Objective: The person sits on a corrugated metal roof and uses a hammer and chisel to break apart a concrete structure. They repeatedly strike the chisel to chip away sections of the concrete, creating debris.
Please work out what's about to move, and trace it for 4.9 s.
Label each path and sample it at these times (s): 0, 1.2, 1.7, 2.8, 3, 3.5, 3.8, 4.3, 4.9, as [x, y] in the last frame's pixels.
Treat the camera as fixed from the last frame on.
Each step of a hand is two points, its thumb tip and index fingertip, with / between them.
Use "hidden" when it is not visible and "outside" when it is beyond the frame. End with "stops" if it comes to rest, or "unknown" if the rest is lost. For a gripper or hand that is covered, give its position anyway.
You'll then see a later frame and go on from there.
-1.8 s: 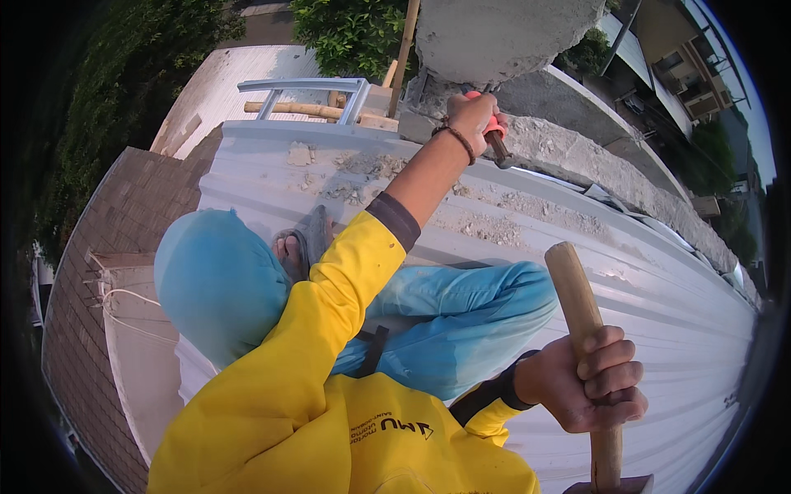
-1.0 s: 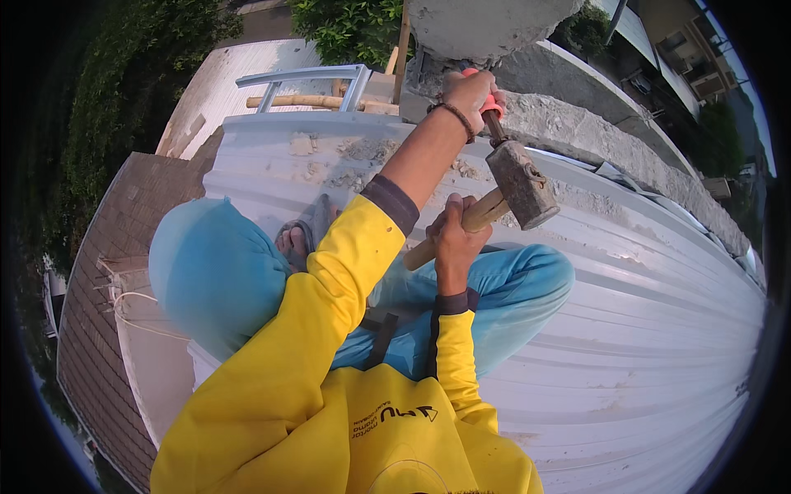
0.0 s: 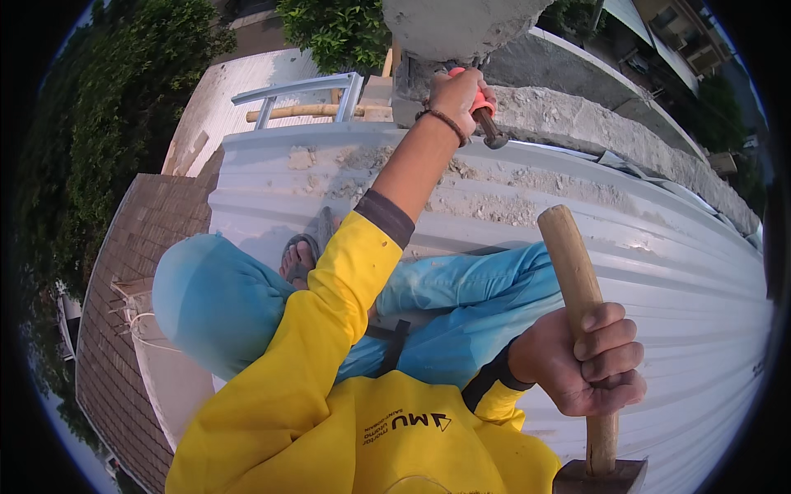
wooden-handled sledge hammer: [601, 395] [477, 282] [447, 245] [479, 339] [428, 182] [426, 181] [477, 363] [440, 307] [442, 351]
steel chisel with orange grip: [478, 104] [437, 130] [441, 135] [428, 101] stops
left hand: [478, 72]/[478, 80] [440, 103]/[450, 112] [446, 110]/[457, 120] [437, 75]/[440, 86] stops
right hand: [634, 360]/[592, 349] [449, 288]/[464, 272] [446, 268]/[454, 261] [449, 270]/[447, 263] [405, 217]/[399, 219] [410, 203]/[405, 204] [458, 292]/[460, 277] [436, 263]/[436, 257] [433, 267]/[437, 268]

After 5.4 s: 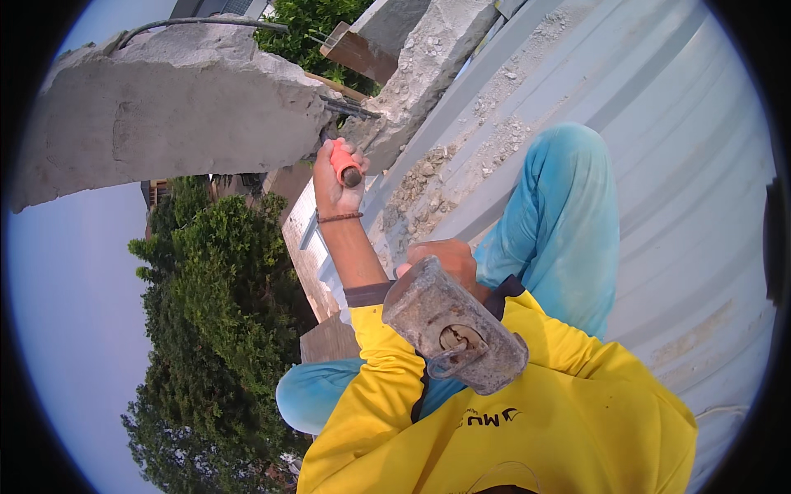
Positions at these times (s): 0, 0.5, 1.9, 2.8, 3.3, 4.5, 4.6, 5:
wooden-handled sledge hammer: [452, 319] [423, 312] [385, 251] [409, 249] [384, 224] [463, 290] [393, 211] [430, 275]
steel chisel with orange grip: [342, 161] [340, 163] [339, 168] [359, 172] [343, 172] [349, 168] stops
left hand: [326, 140]/[338, 141] [326, 142]/[338, 141] [328, 145]/[340, 144] [342, 153]/[354, 153] [334, 152]/[344, 152] stops
right hand: [403, 285]/[415, 274] [401, 261]/[414, 262] [405, 246]/[410, 240] [413, 243]/[420, 241] [402, 231]/[408, 225] [399, 258]/[400, 245] [393, 240]/[399, 238] [400, 251]/[402, 240]

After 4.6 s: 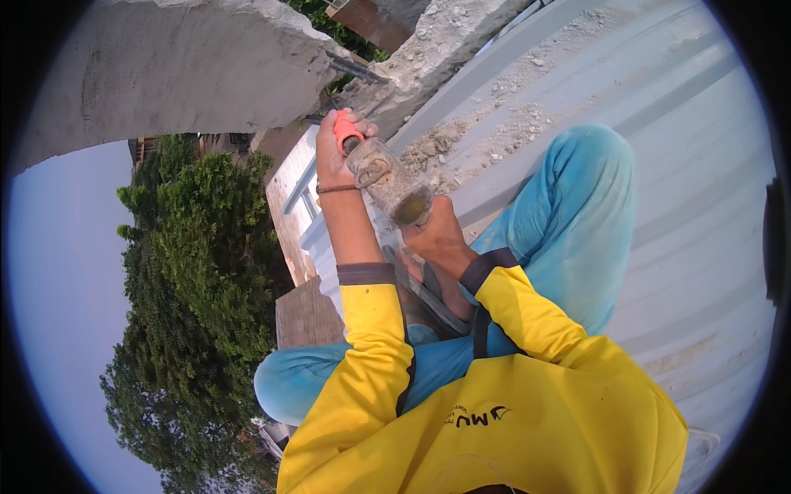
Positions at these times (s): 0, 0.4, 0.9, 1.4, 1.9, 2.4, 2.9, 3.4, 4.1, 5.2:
wooden-handled sledge hammer: [393, 188] [429, 265] [468, 197] [501, 249] [442, 148] [428, 159] [436, 156] [432, 158] [455, 182] [528, 222]
steel chisel with orange grip: [346, 131] [347, 130] [377, 121] [367, 119] [380, 108] [377, 107] [377, 111] [373, 118] [380, 120] [381, 117]
left hand: [330, 111]/[342, 112] [333, 110]/[344, 112] [349, 108]/[363, 103] [344, 114]/[350, 105] [354, 108]/[363, 99] [353, 108]/[361, 101] [349, 109]/[360, 101] [346, 114]/[358, 109] [350, 114]/[364, 109] [354, 115]/[368, 108]
right hand: [390, 219]/[395, 217] [399, 235]/[401, 222] [435, 218]/[428, 197] [444, 225]/[454, 212] [432, 179]/[449, 191] [422, 198]/[434, 205] [422, 197]/[433, 205] [410, 199]/[422, 204] [447, 223]/[459, 228] [483, 262]/[508, 232]

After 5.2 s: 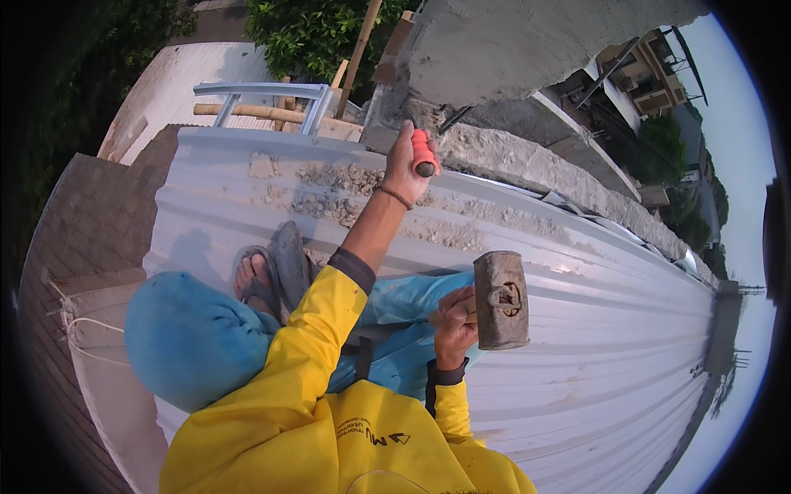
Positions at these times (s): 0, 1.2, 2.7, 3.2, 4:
wooden-handled sledge hammer: [492, 303] [450, 235] [431, 240] [425, 246] [412, 215]
steel chisel with orange grip: [421, 149] [418, 143] [410, 149] [404, 150] [394, 147]
left hand: [407, 125]/[424, 136] [405, 116]/[422, 128] [401, 119]/[416, 131] [396, 120]/[413, 132] [394, 118]/[408, 131]
right hand: [451, 308]/[459, 298] [451, 235]/[459, 237] [441, 231]/[451, 236] [440, 236]/[449, 237] [430, 228]/[436, 219]

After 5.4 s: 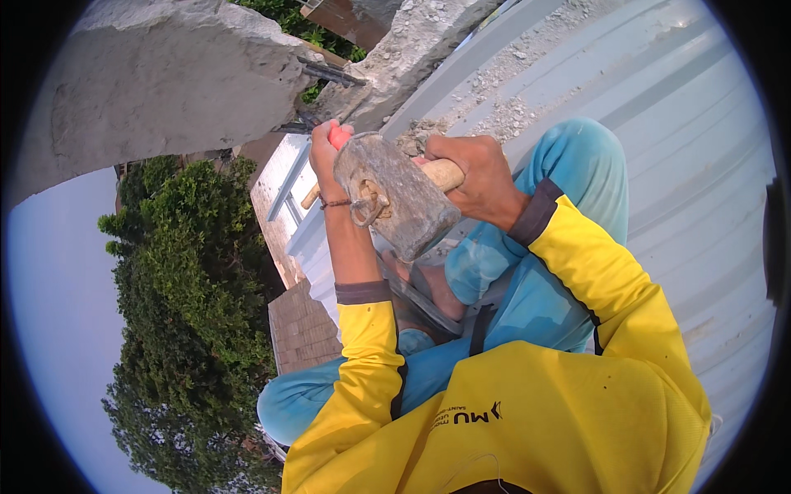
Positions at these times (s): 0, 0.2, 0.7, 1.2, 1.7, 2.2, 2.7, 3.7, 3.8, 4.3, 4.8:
wooden-handled sledge hammer: [408, 190] [410, 197] [461, 190] [426, 172] [351, 289] [359, 298] [375, 289] [386, 309] [358, 198] [357, 196] [362, 203]
steel chisel with orange grip: [337, 136] [344, 137] [310, 214] [315, 167] [322, 163] [325, 159] [333, 151] [341, 153] [333, 149] [330, 149] [337, 146]
left hand: [322, 122]/[334, 123] [329, 116]/[338, 120] [306, 193]/[319, 201] [307, 150]/[320, 158] [312, 144]/[324, 155] [315, 140]/[327, 150] [319, 134]/[335, 140] [326, 133]/[339, 137] [324, 132]/[336, 137] [320, 134]/[333, 139] [325, 128]/[337, 135]
right hand: [423, 171]/[436, 165] [418, 173]/[436, 169] [433, 186]/[453, 175] [413, 212]/[414, 199] [334, 261]/[339, 255] [343, 269]/[350, 263] [356, 253]/[368, 252] [358, 253]/[372, 254] [368, 213]/[375, 213] [369, 215]/[374, 211] [372, 225]/[377, 218]

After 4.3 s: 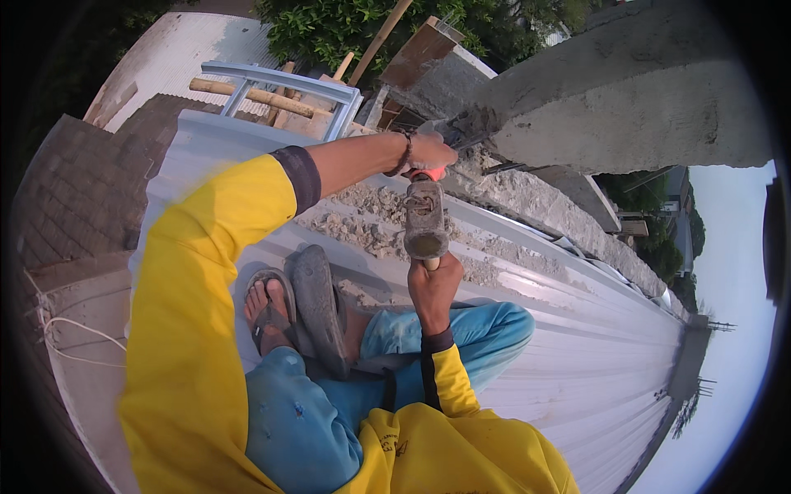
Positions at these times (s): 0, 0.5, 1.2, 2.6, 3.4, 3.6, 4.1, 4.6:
wooden-handled sledge hammer: [426, 230] [417, 235] [390, 263] [415, 224] [385, 334] [411, 234] [382, 272] [407, 230]
steel chisel with orange grip: [433, 169] [433, 173] [404, 170] [426, 156] [433, 165] [423, 164] stops
left hand: [454, 162]/[441, 169] [456, 163]/[444, 170] [430, 161]/[416, 165] [452, 149]/[439, 155] [461, 151]/[449, 156] [449, 159]/[434, 166] [453, 154]/[441, 161] [455, 150]/[441, 157]
right hand: [418, 250]/[423, 252] [405, 256]/[413, 255] [386, 286]/[388, 281] [402, 249]/[414, 257] [406, 278]/[418, 281] [397, 259]/[405, 258] [388, 284]/[394, 281] [403, 255]/[415, 261]

